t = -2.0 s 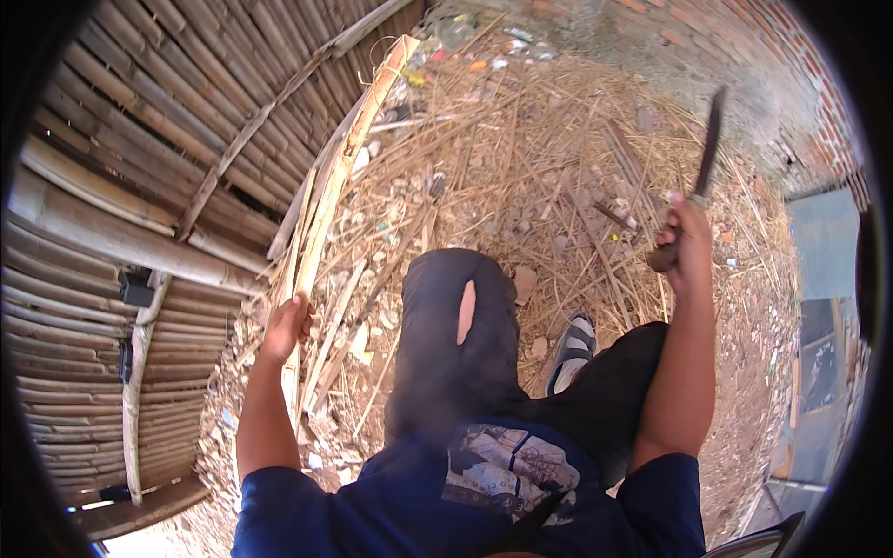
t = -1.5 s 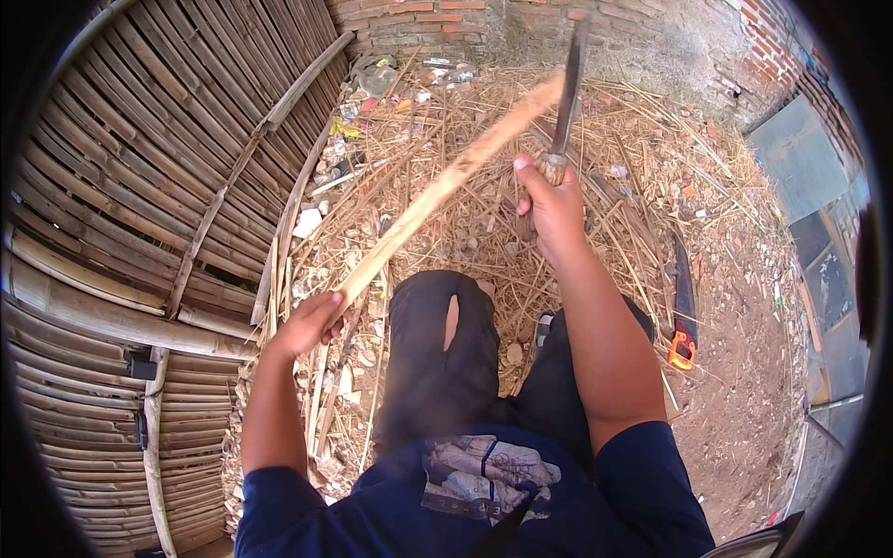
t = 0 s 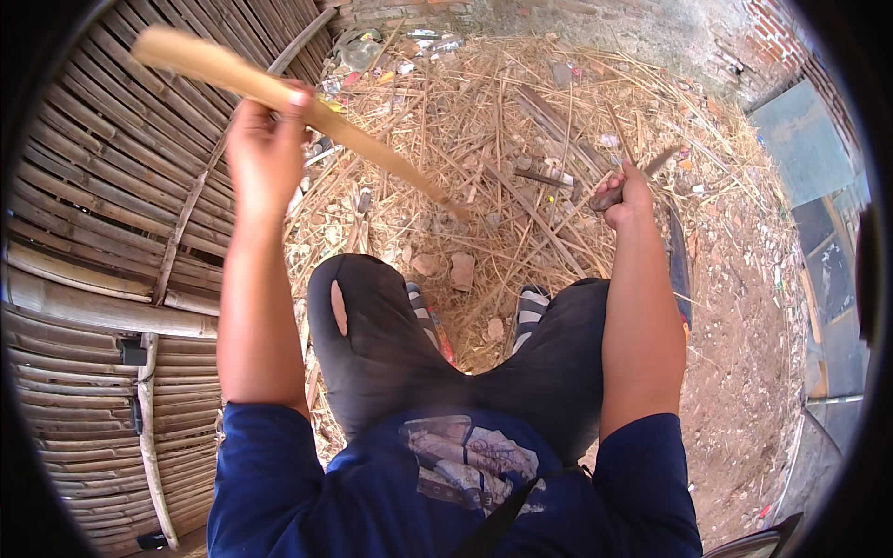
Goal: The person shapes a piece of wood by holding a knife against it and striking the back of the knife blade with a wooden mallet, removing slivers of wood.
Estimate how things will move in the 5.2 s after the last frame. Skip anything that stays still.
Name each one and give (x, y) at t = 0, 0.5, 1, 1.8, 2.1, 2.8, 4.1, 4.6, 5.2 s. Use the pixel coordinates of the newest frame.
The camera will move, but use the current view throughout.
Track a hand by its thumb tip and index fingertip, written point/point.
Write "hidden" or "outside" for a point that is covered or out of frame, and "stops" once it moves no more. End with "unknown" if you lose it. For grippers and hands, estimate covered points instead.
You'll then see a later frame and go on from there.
large knife with wooden handle: (639, 176) (571, 41) outside outside (396, 4) (325, 8) (224, 72) (203, 104) (115, 148)
long flat bamboo slat: (335, 126) (402, 90) (443, 90) (432, 77) (387, 18) (432, 95) (356, 68) (351, 89) (323, 123)
left hand: (303, 91)/(300, 88) (408, 71)/(402, 67) (456, 72)/(447, 65) (420, 119)/(419, 113) (428, 171)/(395, 103) (272, 190)/(276, 121) (177, 218)/(199, 171) (171, 213)/(185, 172) (105, 232)/(134, 242)
right hand: (625, 160)/(621, 171) (556, 95)/(560, 92) (478, 54)/(512, 50) (481, 56)/(527, 22) (414, 68)/(453, 38) (456, 61)/(524, 17) (363, 81)/(379, 70) (359, 74)/(385, 45) (566, 234)/(573, 232)

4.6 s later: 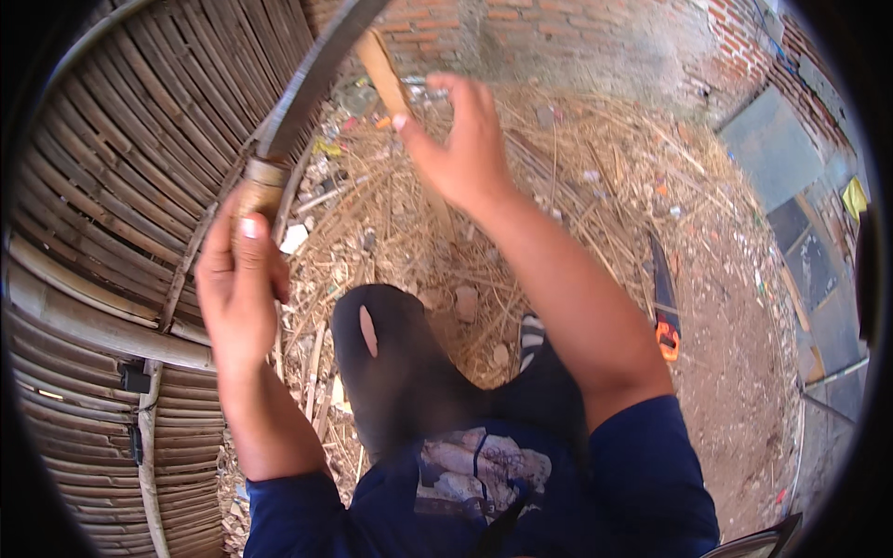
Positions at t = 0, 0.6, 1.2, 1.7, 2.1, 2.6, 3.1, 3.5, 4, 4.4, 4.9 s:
large knife with wooden handle: (290, 119) (166, 147) (122, 155) (145, 132) (225, 94) (328, 56) (376, 51) (374, 58) (375, 63) (334, 58) (326, 70)
long flat bamboo slat: (406, 128) (357, 159) (328, 193) (324, 171) (370, 128) (436, 134) (458, 135) (455, 134) (455, 138) (420, 137) (416, 139)
hammer with dark handle: (540, 213) (540, 213) (539, 213) (557, 252) (613, 223) (625, 93) outside outside outside (536, 53) outside
left hand: (251, 213)/(256, 180) (149, 230)/(176, 248) (127, 229)/(121, 223) (128, 243)/(153, 251) (191, 178)/(194, 162) (266, 162)/(262, 138) (308, 167)/(295, 141) (310, 174)/(299, 149) (316, 165)/(302, 145) (291, 157)/(284, 147) (278, 171)/(278, 158)
right hand: (415, 117)/(436, 94) (563, 262)/(568, 261) (512, 220)/(524, 209) (552, 246)/(556, 251) (618, 243)/(625, 232) (647, 149)/(639, 131) (731, 45)/outside (645, 9)/outside (629, 24)/outside (584, 98)/(570, 72) unknown

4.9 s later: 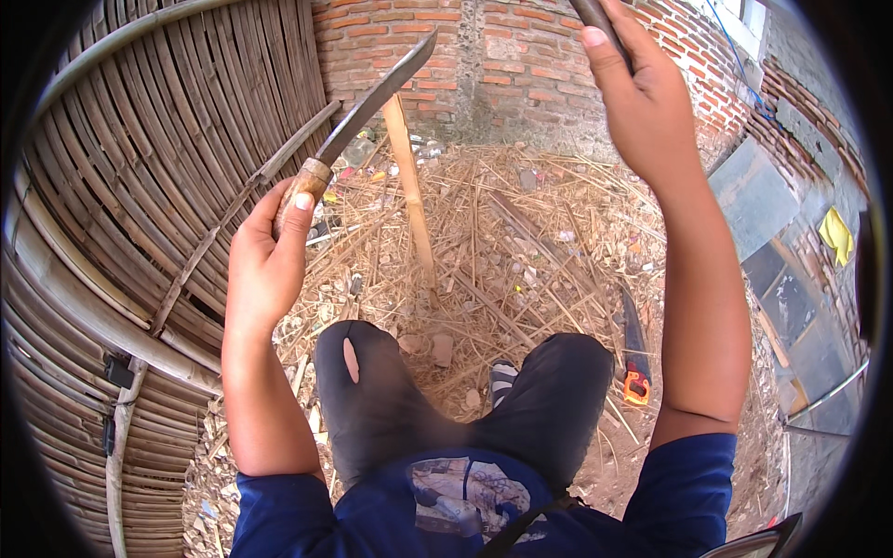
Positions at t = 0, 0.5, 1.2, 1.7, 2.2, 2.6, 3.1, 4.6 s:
large knife with wooden handle: (350, 126) (360, 128) (365, 133) (373, 134) (382, 139) (381, 140) (385, 147) (371, 152)
long flat bamboo slat: (412, 188) (416, 191) (418, 194) (421, 197) (425, 200) (424, 195) (427, 196) (418, 191)
hammer with dark handle: (593, 17) (550, 16) (476, 59) (502, 49) (585, 21) (544, 29) (511, 48) (495, 92)
left hand: (305, 198)/(302, 189) (318, 200)/(310, 190) (325, 204)/(316, 193) (332, 208)/(316, 196) (340, 213)/(328, 198) (337, 210)/(321, 201) (344, 213)/(329, 198) (331, 218)/(315, 211)
right hand: (597, 34)/outside (558, 46)/(552, 1) (520, 109)/(525, 96) (536, 80)/(542, 54) (587, 52)/(584, 29) (566, 69)/(566, 54) (549, 89)/(544, 63) (523, 124)/(527, 98)

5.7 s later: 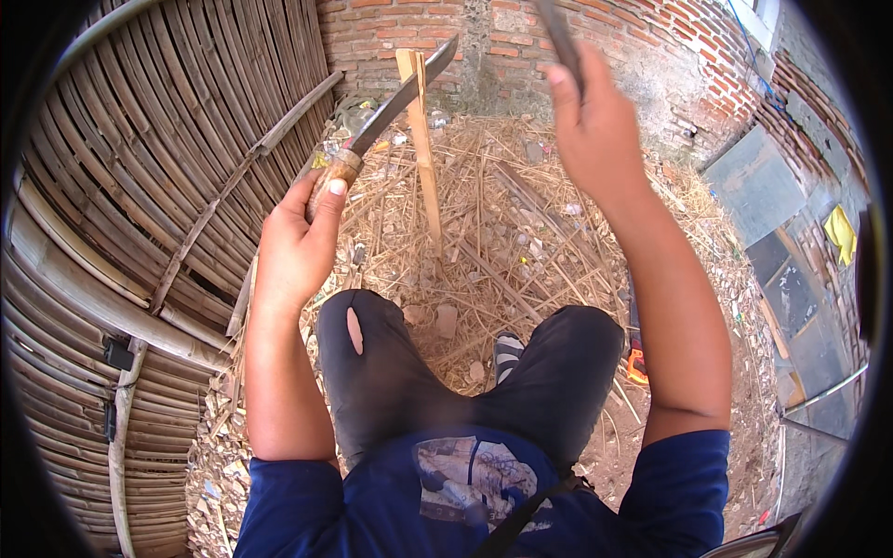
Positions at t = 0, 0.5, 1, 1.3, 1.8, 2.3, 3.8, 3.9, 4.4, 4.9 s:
large knife with wooden handle: (378, 123) (375, 124) (383, 129) (383, 133) (374, 138) (379, 145) (386, 153) (385, 153) (376, 157) (374, 163)
long flat bamboo slat: (424, 153) (419, 149) (421, 152) (421, 155) (415, 154) (417, 152) (419, 157) (419, 156) (409, 156) (406, 156)
hammer with dark handle: (555, 31) (589, 16) (515, 35) (484, 92) (534, 38) (473, 85) (557, 24) (500, 77) (536, 34) (458, 113)
left hand: (341, 187)/(327, 183) (337, 184)/(323, 175) (346, 190)/(327, 184) (346, 191)/(330, 187) (339, 200)/(325, 190) (345, 204)/(329, 193) (355, 210)/(334, 202) (353, 212)/(331, 204) (344, 214)/(327, 209) (344, 218)/(323, 213)
right hand: (552, 73)/(558, 57) (578, 36)/(588, 11) (538, 75)/(540, 59) (519, 132)/(527, 113) (562, 69)/(553, 80) (510, 109)/(511, 107) (564, 56)/(561, 51) (529, 118)/(532, 115) (547, 70)/(546, 69) (491, 135)/(501, 144)

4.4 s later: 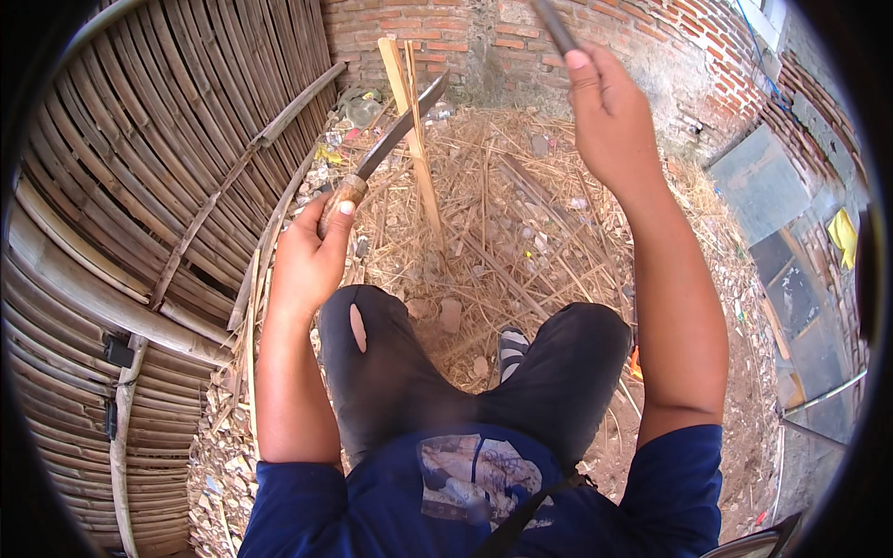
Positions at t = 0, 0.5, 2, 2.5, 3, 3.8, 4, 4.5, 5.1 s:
large knife with wooden handle: (382, 149) (380, 155) (395, 160) (405, 163) (410, 169) (417, 171) (409, 172) (412, 174) (362, 136)
long flat bamboo slat: (417, 148) (414, 148) (422, 149) (435, 147) (440, 152) (446, 152) (438, 150) (442, 149) (411, 142)
hammer with dark handle: (553, 25) (469, 105) (479, 126) (545, 80) (542, 79) (564, 92) (497, 142) (536, 121) (506, 249)
left hand: (350, 208)/(331, 203) (349, 213)/(327, 206) (371, 212)/(341, 229) (383, 209)/(351, 226) (388, 213)/(357, 227) (395, 216)/(363, 232) (389, 217)/(356, 233) (391, 216)/(360, 232) (339, 187)/(323, 207)
right hand: (565, 62)/(561, 62) (503, 128)/(512, 137) (514, 159)/(524, 158) (546, 129)/(550, 124) (561, 134)/(557, 125) (562, 155)/(574, 127) (521, 187)/(528, 170) (548, 165)/(554, 152) (525, 264)/(530, 262)

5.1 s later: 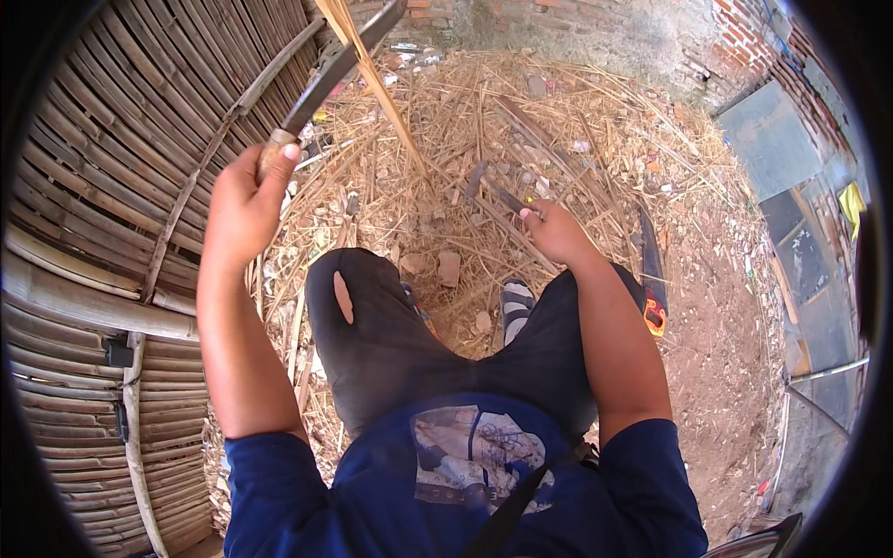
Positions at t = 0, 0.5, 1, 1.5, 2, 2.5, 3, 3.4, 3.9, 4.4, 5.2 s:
large knife with wooden handle: (320, 88) (359, 114) (365, 112) (362, 118) (368, 129) (366, 133) (352, 123) (341, 126) (334, 126) (348, 129) (362, 137)
long flat bamboo slat: (377, 86) (394, 95) (394, 86) (392, 88) (397, 95) (398, 95) (373, 87) (361, 91) (354, 89) (369, 98) (388, 105)
hammer with dark handle: (502, 197) (517, 151) (479, 68) (540, 25) (475, 81) (440, 116) (440, 121) (443, 145) (416, 139) (513, 38) (418, 112)
left hand: (298, 148)/(287, 172) (331, 162)/(311, 177) (331, 164)/(304, 183) (327, 169)/(299, 189) (337, 175)/(306, 194) (338, 177)/(306, 198) (330, 167)/(303, 185) (323, 170)/(299, 191) (318, 171)/(298, 191) (328, 176)/(304, 196) (341, 176)/(317, 195)
right hand: (524, 213)/(529, 209) (538, 182)/(540, 180) (508, 113)/(515, 89) (525, 103)/(536, 58) (493, 133)/(506, 89) (465, 160)/(472, 118) (466, 176)/(466, 142) (473, 168)/(474, 147) (448, 169)/(448, 148) (500, 95)/(516, 53) (449, 151)/(439, 118)

